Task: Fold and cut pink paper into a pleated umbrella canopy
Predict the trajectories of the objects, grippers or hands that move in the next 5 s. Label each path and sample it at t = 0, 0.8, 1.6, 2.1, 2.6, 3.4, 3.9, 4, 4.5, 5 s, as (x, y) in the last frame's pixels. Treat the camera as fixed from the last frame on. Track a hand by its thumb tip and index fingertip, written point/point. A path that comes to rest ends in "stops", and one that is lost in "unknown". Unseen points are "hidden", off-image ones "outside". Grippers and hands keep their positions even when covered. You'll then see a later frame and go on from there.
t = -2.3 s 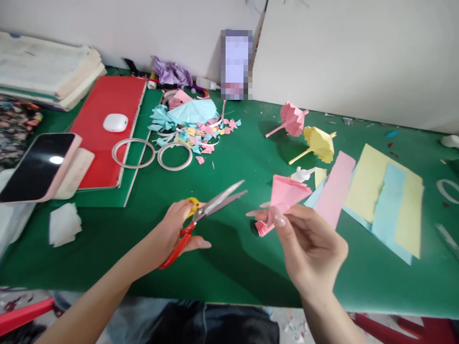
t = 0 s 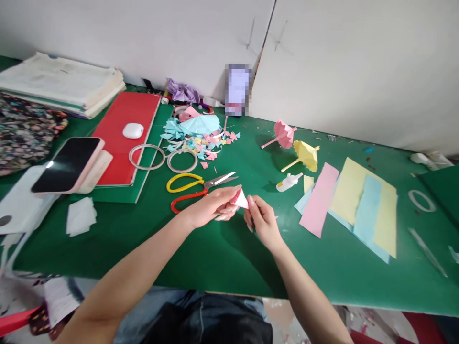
pink pleated paper canopy: (240, 199) (234, 216) outside outside (187, 321) outside outside outside outside outside
left hand: (240, 187)/(229, 204) (235, 206)/(223, 221) outside/(244, 332) outside (179, 322)/(195, 296) outside outside outside outside outside
right hand: (249, 199)/(249, 213) (246, 219)/(248, 230) outside outside (288, 326)/(271, 284) unknown

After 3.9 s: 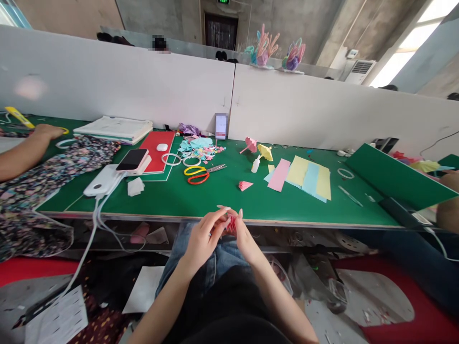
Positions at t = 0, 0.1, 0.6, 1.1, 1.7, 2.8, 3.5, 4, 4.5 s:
pink pleated paper canopy: (231, 224) (232, 224) (230, 222) (226, 221) (224, 216) (227, 212) (225, 216) (225, 221) (223, 214)
left hand: (222, 222)/(228, 211) (223, 224)/(229, 214) (225, 225)/(229, 213) (223, 223)/(229, 215) (218, 216)/(222, 210) (217, 216)/(223, 207) (208, 212)/(216, 206) (213, 214)/(220, 210) (208, 215)/(213, 214)
right hand: (239, 213)/(219, 207) (240, 211)/(218, 207) (234, 213)/(220, 207) (220, 225)/(223, 208) (224, 229)/(226, 206) (237, 217)/(226, 203) (244, 217)/(234, 205) (234, 217)/(227, 207) (239, 207)/(250, 220)

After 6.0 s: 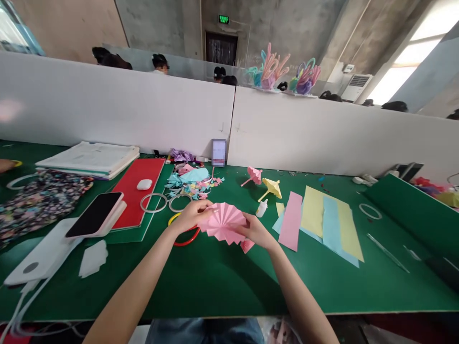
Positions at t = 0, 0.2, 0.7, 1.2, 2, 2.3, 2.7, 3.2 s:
pink pleated paper canopy: (224, 223) (226, 231) (223, 243) (219, 249) (224, 246) stops
left hand: (216, 210)/(214, 215) (219, 216)/(215, 223) (219, 221)/(217, 228) (217, 225)/(222, 223) (223, 228)/(230, 223) (224, 229)/(232, 222) (219, 224)/(228, 219) (219, 224)/(227, 219)
right hand: (231, 224)/(237, 227) (231, 212)/(236, 225) (226, 224)/(226, 233) (221, 236)/(223, 217) (224, 235)/(228, 243) (223, 233)/(228, 243) (220, 232)/(222, 239) (220, 232)/(226, 242)

